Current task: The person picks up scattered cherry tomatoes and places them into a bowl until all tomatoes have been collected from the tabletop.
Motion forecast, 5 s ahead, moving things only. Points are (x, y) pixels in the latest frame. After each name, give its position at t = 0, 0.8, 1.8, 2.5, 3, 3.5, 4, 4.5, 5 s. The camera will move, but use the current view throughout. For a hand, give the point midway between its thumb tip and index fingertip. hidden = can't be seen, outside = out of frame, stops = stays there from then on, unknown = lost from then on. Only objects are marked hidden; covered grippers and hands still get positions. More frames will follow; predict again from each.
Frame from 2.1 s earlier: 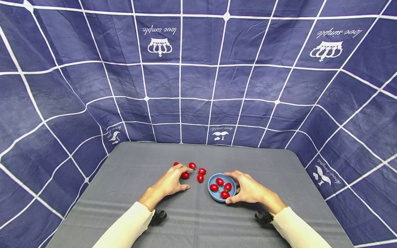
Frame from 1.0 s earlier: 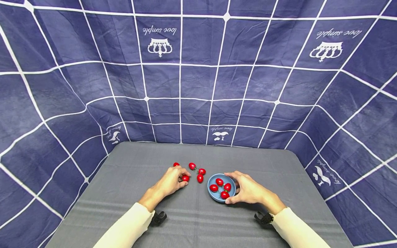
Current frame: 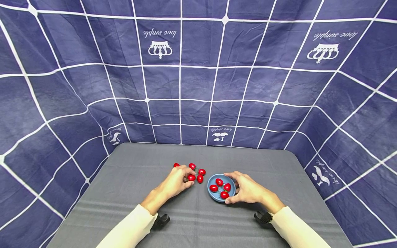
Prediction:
red cherry tomato: (192, 178) (201, 179) (217, 180) (221, 185) stops
left hand: (191, 182) (202, 183) (219, 184) (223, 184) (216, 183) (206, 178) (196, 175) (187, 171) (181, 169)

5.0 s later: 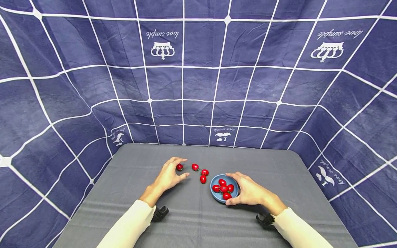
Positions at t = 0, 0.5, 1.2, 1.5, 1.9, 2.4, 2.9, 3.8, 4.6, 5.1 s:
red cherry tomato: (179, 167) (179, 167) (181, 168) (180, 168) (181, 170) (185, 170) (188, 173) (202, 178) (215, 182) (219, 183)
left hand: (184, 169) (183, 169) (181, 171) (181, 171) (181, 172) (184, 173) (189, 177) (204, 182) (217, 186) (221, 188)

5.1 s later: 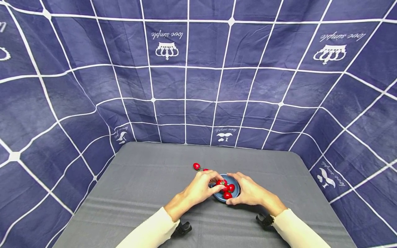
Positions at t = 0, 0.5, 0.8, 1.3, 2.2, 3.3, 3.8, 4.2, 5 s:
red cherry tomato: (220, 183) (220, 193) stops
left hand: (223, 187) (219, 186) (214, 182) (204, 175) (197, 170) (194, 173) (195, 170) (196, 170) (204, 170)

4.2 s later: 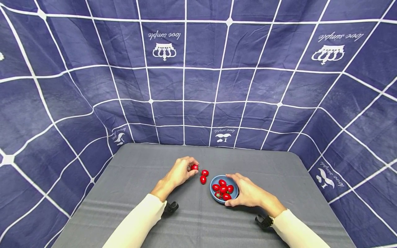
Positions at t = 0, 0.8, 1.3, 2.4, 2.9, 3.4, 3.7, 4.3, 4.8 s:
red cherry tomato: (195, 167) (201, 168) (209, 171) (219, 176) (217, 181) stops
left hand: (195, 171) (203, 172) (211, 175) (221, 179) (221, 178) (213, 175) (206, 176) (202, 182) (203, 187)

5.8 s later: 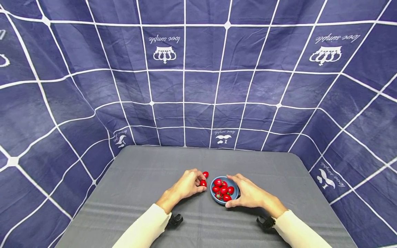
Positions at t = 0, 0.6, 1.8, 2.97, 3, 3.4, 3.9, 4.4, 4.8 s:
red cherry tomato: (203, 183) (205, 179) (224, 179) (229, 183) stops
left hand: (202, 189) (206, 184) (226, 182) (227, 178) (226, 178) (218, 175) (209, 174) (206, 176) (206, 178)

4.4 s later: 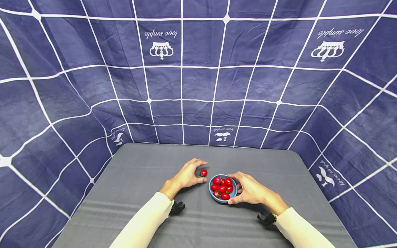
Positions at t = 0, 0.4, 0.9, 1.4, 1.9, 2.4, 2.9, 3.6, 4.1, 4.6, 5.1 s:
red cherry tomato: (203, 173) (203, 173) (203, 174) (202, 171) (200, 171) (202, 172) (209, 175) (222, 181) (228, 185) (229, 186) (230, 190)
left hand: (204, 174) (205, 176) (203, 177) (202, 175) (200, 174) (202, 175) (211, 179) (223, 184) (229, 188) stops

